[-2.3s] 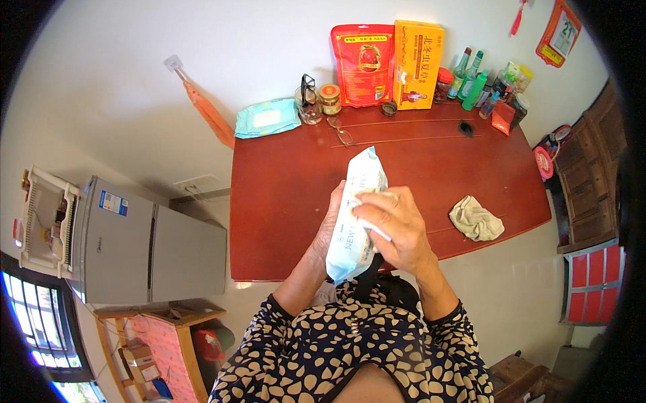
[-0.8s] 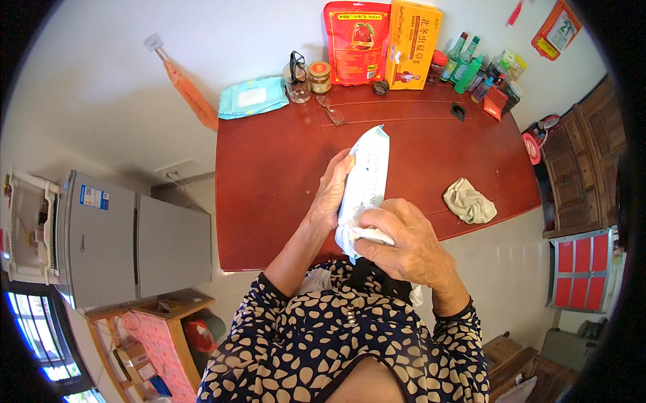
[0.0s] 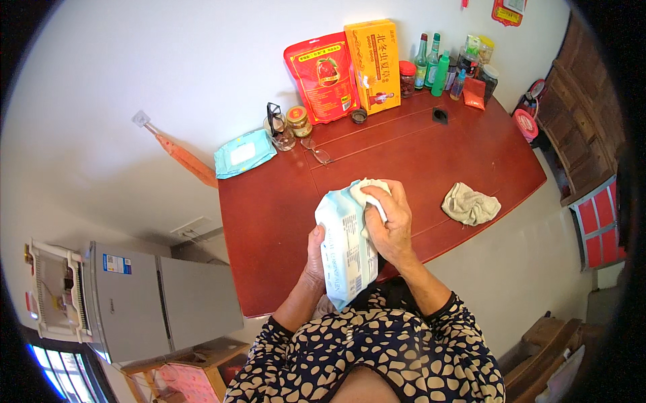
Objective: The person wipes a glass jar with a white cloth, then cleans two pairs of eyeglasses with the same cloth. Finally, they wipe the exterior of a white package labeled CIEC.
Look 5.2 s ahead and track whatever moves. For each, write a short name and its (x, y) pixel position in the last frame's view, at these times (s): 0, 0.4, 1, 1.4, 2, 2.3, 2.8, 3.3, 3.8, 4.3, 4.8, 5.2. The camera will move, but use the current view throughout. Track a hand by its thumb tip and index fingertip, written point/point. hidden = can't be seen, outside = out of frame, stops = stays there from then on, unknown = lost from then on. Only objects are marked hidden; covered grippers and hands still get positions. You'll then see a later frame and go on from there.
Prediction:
white and blue CIEC wipes package: (346, 247) (345, 250) (333, 236) (325, 235) (323, 234) (313, 232) (343, 246) (340, 241) (350, 252) (356, 249) (343, 240) (345, 253)
small white cloth: (369, 195) (367, 195) (361, 195) (364, 241) (359, 235) (370, 275) (357, 223) (338, 272) (331, 219) (354, 203) (332, 283) (353, 228)
left hand: (314, 225)/(348, 208) (319, 234)/(350, 211) (291, 213)/(329, 196) (282, 212)/(329, 192) (282, 217)/(328, 192) (276, 210)/(322, 188) (311, 211)/(352, 203) (306, 209)/(351, 203) (325, 210)/(355, 208) (328, 211)/(352, 205) (311, 208)/(342, 204) (313, 214)/(346, 202)
right hand: (369, 211)/(364, 192) (363, 209)/(360, 194) (365, 215)/(362, 186) (365, 247)/(359, 230) (361, 257)/(352, 214) (372, 289)/(362, 253) (347, 232)/(356, 209) (335, 273)/(320, 256) (346, 232)/(327, 215) (357, 222)/(347, 201) (347, 286)/(332, 282) (355, 237)/(344, 217)

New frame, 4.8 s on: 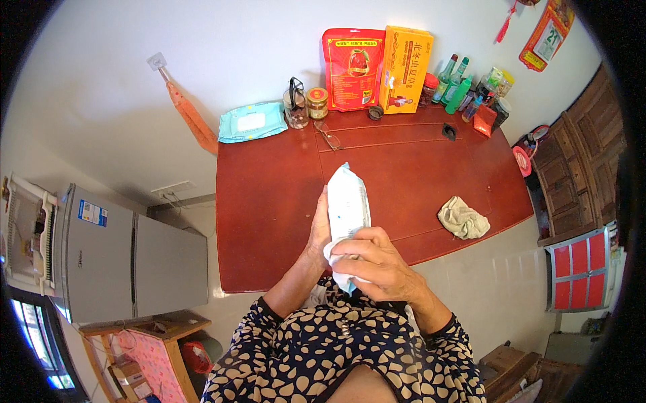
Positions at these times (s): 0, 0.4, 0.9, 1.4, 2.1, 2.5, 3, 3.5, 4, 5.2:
white and blue CIEC wipes package: (348, 226) (349, 238) (350, 241) (347, 235) (338, 231) (339, 231) (345, 232) (348, 233) (366, 241) (371, 235)
small white cloth: (340, 264) (374, 211) (376, 212) (391, 196) (376, 217) (387, 225) (378, 248) (372, 230) (380, 216) (404, 217)
left hand: (323, 187)/(354, 190) (326, 193)/(359, 188) (330, 196)/(362, 191) (318, 194)/(359, 192) (320, 199)/(358, 193) (304, 201)/(346, 190) (312, 206)/(355, 198) (328, 201)/(361, 199) (349, 201)/(371, 205) (367, 206)/(371, 200)
right hand: (353, 270)/(342, 263) (372, 221)/(369, 198) (377, 219)/(371, 201) (386, 206)/(392, 182) (371, 226)/(369, 208) (385, 231)/(380, 213) (379, 261)/(373, 238) (373, 243)/(363, 224) (381, 225)/(372, 207) (404, 228)/(398, 208)

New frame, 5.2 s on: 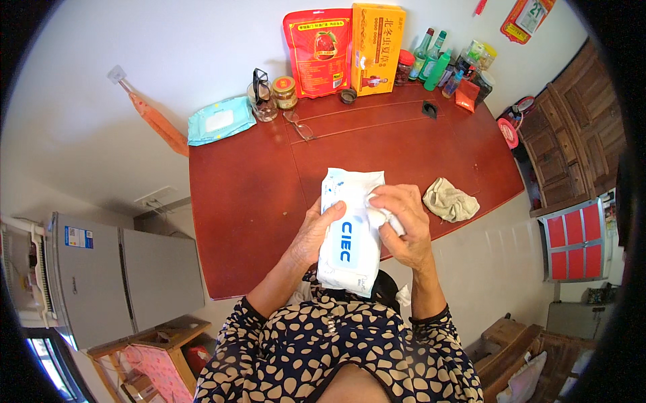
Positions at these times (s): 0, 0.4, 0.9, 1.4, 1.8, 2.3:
small white cloth: (383, 214) (395, 204) (353, 212) (362, 214) (385, 196) (333, 229)
left hand: (342, 202)/(347, 192) (361, 219)/(352, 194) (368, 233)/(355, 196) (371, 234)/(356, 198) (358, 223)/(345, 196) (320, 201)/(339, 193)
right hand: (383, 224)/(374, 204) (391, 215)/(390, 193) (363, 225)/(355, 201) (362, 216)/(367, 199) (377, 200)/(385, 184) (340, 240)/(334, 225)

